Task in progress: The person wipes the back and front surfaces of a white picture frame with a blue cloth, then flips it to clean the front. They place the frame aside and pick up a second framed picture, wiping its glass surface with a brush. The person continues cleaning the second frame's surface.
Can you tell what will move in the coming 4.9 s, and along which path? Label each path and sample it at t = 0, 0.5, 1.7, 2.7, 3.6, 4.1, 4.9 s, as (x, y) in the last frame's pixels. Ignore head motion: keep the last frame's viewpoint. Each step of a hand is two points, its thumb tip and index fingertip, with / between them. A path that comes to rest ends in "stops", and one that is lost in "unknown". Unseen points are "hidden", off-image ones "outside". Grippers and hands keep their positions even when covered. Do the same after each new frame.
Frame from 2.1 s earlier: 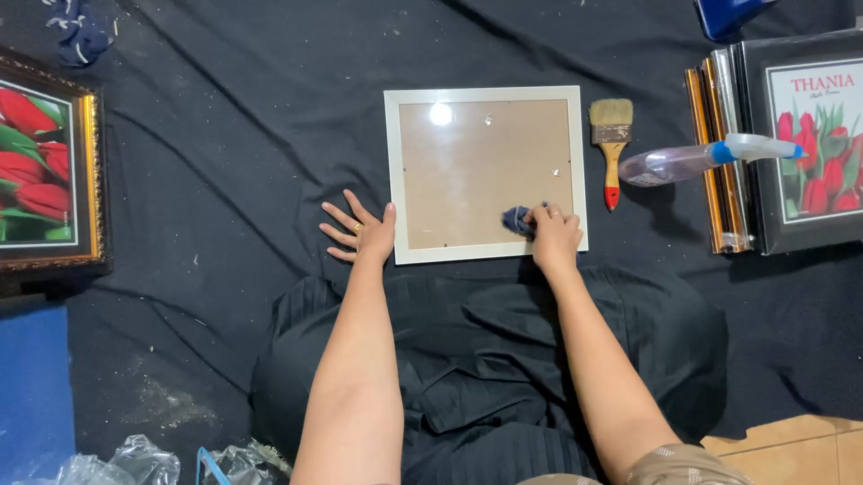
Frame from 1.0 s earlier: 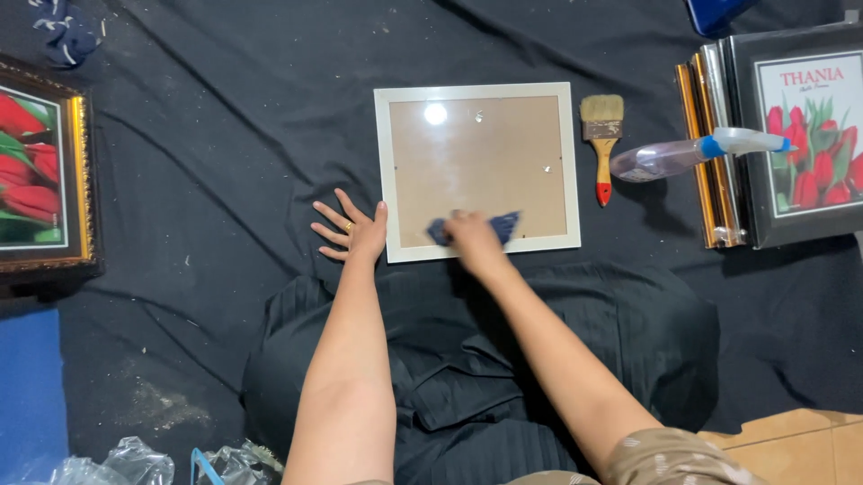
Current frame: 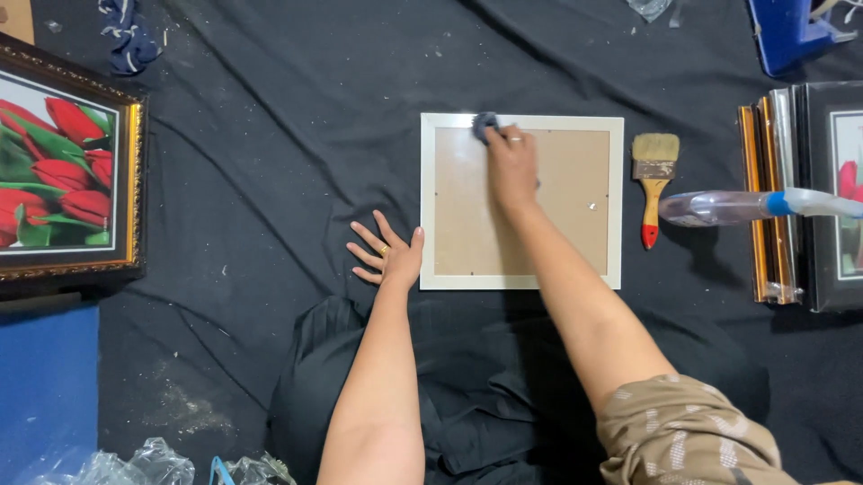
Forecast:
dark blue patterned cloth: (496, 137) (590, 156) (486, 248) (501, 274) (508, 248) (446, 257) (493, 257)
left hand: (418, 228)/(376, 214) (418, 229)/(375, 215) (414, 227)/(373, 213) (494, 286)/(493, 272) (534, 257)/(538, 242) (466, 267)/(471, 266) (514, 275)/(515, 264)
right hand: (493, 142)/(488, 133) (576, 165)/(592, 148) (546, 255)/(551, 232) (608, 263)/(599, 257) (595, 257)/(584, 252) (599, 255)/(589, 249) (630, 245)/(620, 235)

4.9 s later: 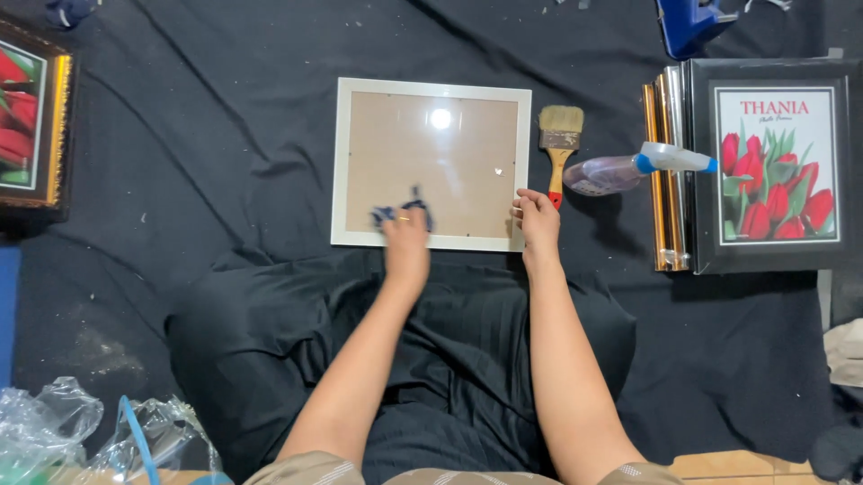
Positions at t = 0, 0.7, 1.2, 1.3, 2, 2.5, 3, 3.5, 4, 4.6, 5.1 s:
dark blue patterned cloth: (403, 213) (490, 217) (484, 157) (481, 159) (497, 135) (498, 103) (413, 95) (365, 91) (351, 90) (360, 221) (373, 100)
left hand: (419, 229)/(420, 218) (499, 236)/(501, 237) (485, 179)/(493, 169) (481, 182)/(489, 172) (506, 160)/(510, 145) (507, 133)/(514, 113) (434, 106)/(432, 101) (377, 115)/(381, 95) (366, 113)/(358, 86) (371, 233)/(365, 217) (408, 128)/(392, 100)

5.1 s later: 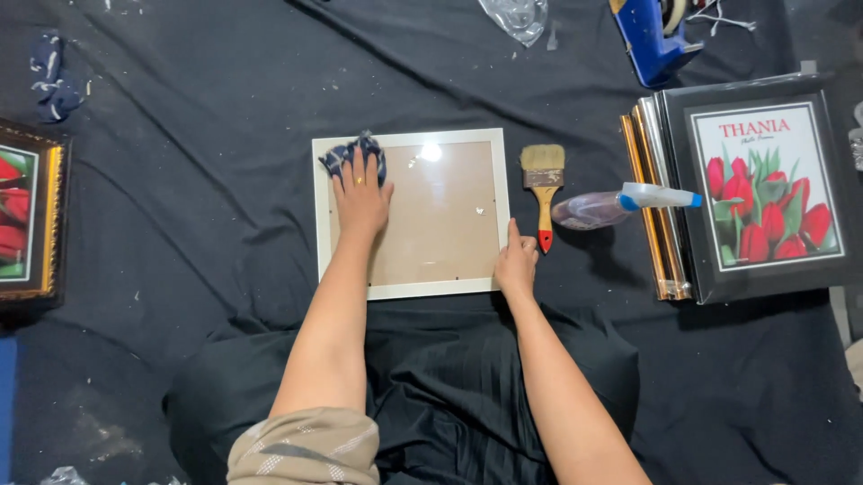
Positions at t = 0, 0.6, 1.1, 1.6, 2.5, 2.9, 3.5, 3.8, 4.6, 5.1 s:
dark blue patterned cloth: (353, 159) (414, 226) (465, 242) (461, 183) (475, 199) (467, 152) (404, 259) (358, 262) (425, 278) (415, 268)
left hand: (390, 183)/(371, 157) (430, 274)/(428, 231) (478, 314)/(479, 261) (494, 235)/(481, 195) (498, 233)/(493, 206) (493, 182)/(485, 158) (408, 309)/(418, 272) (413, 307)/(384, 267) (438, 337)/(440, 297) (411, 316)/(424, 279)

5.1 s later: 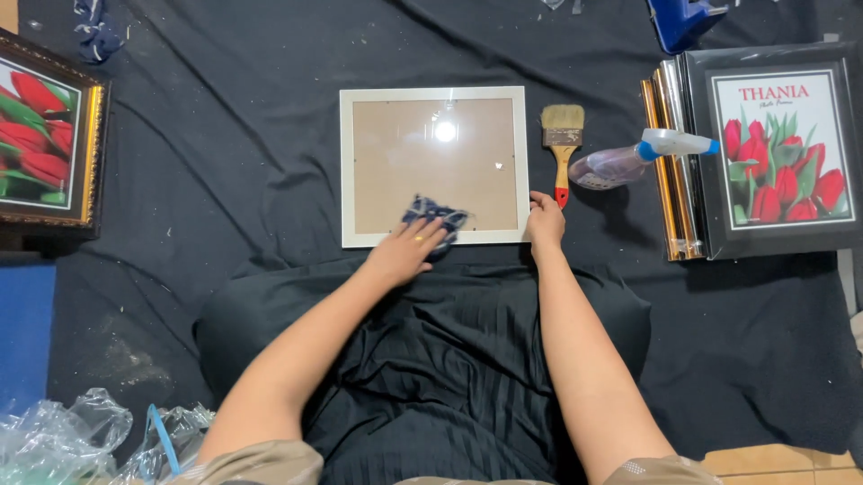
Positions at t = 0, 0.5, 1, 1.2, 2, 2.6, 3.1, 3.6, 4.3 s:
dark blue patterned cloth: (434, 221) (512, 209) (479, 217) (464, 218) (347, 157) (339, 134) (385, 90) (424, 88) (508, 92)
left hand: (429, 267)/(443, 231) (515, 248)/(529, 230) (484, 243)/(495, 232) (463, 240)/(470, 239) (337, 166)/(342, 154) (339, 139)/(342, 132) (396, 97)/(400, 99) (436, 103)/(439, 95) (513, 111)/(523, 98)
right hand: (540, 209)/(532, 196) (542, 211)/(530, 198) (529, 204)/(531, 191) (525, 208)/(530, 186) stops

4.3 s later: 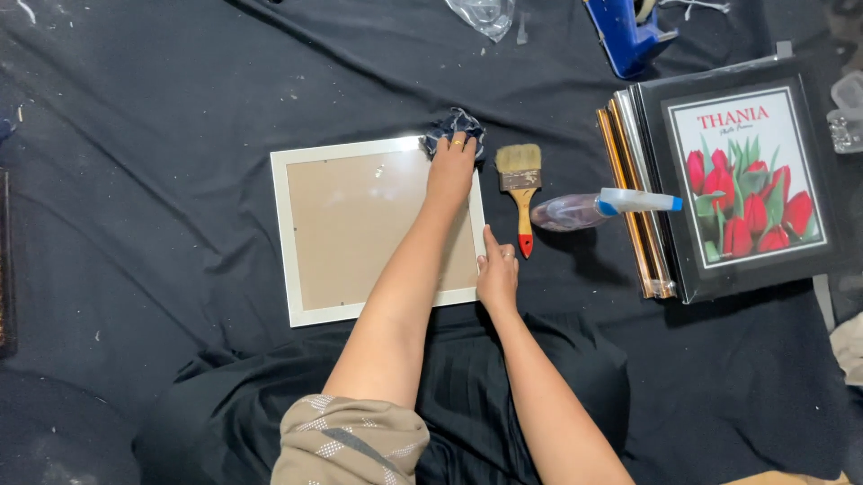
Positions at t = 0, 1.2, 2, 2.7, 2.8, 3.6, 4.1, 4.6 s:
dark blue patterned cloth: (454, 136) (310, 271) (290, 288) (306, 312) (350, 302) (383, 312) (318, 273) (441, 251)
left hand: (463, 155)/(472, 141) (318, 283)/(320, 280) (311, 305)/(298, 294) (332, 312)/(321, 305) (354, 300)/(354, 299) (408, 318)/(407, 304) (334, 281)/(316, 268) (474, 278)/(465, 246)
right hand: (483, 258)/(488, 230) (482, 270)/(492, 264) (489, 279)/(477, 271) (487, 285)/(479, 296) (485, 287)/(480, 300) (488, 289)/(476, 292) (480, 286)/(462, 270) (481, 286)/(477, 251)

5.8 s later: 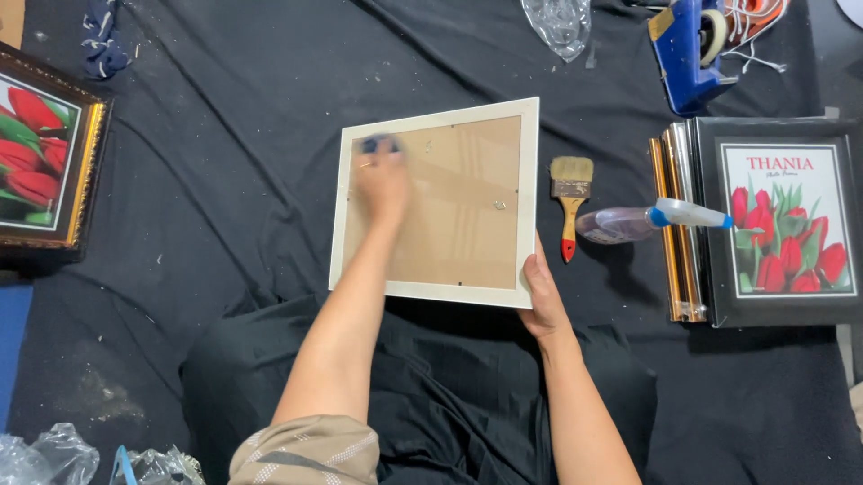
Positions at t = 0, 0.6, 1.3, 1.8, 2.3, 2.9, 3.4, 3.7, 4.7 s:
dark blue patterned cloth: (379, 148) (363, 135) (493, 115) (342, 137) (510, 214) (490, 122) (474, 205) (455, 150) (400, 248)
left hand: (402, 163)/(394, 148) (375, 146)/(366, 127) (510, 134)/(503, 108) (351, 148)/(339, 136) (514, 246)/(525, 213) (499, 137)/(494, 113) (470, 222)/(476, 192) (456, 180)/(458, 151) (400, 276)/(402, 245)
right hand: (531, 247)/(528, 216) (526, 242)/(523, 214) (525, 243)/(523, 216) (522, 240)/(518, 213) (541, 242)/(520, 223) (547, 233)/(522, 211) (536, 235)/(520, 212) stops

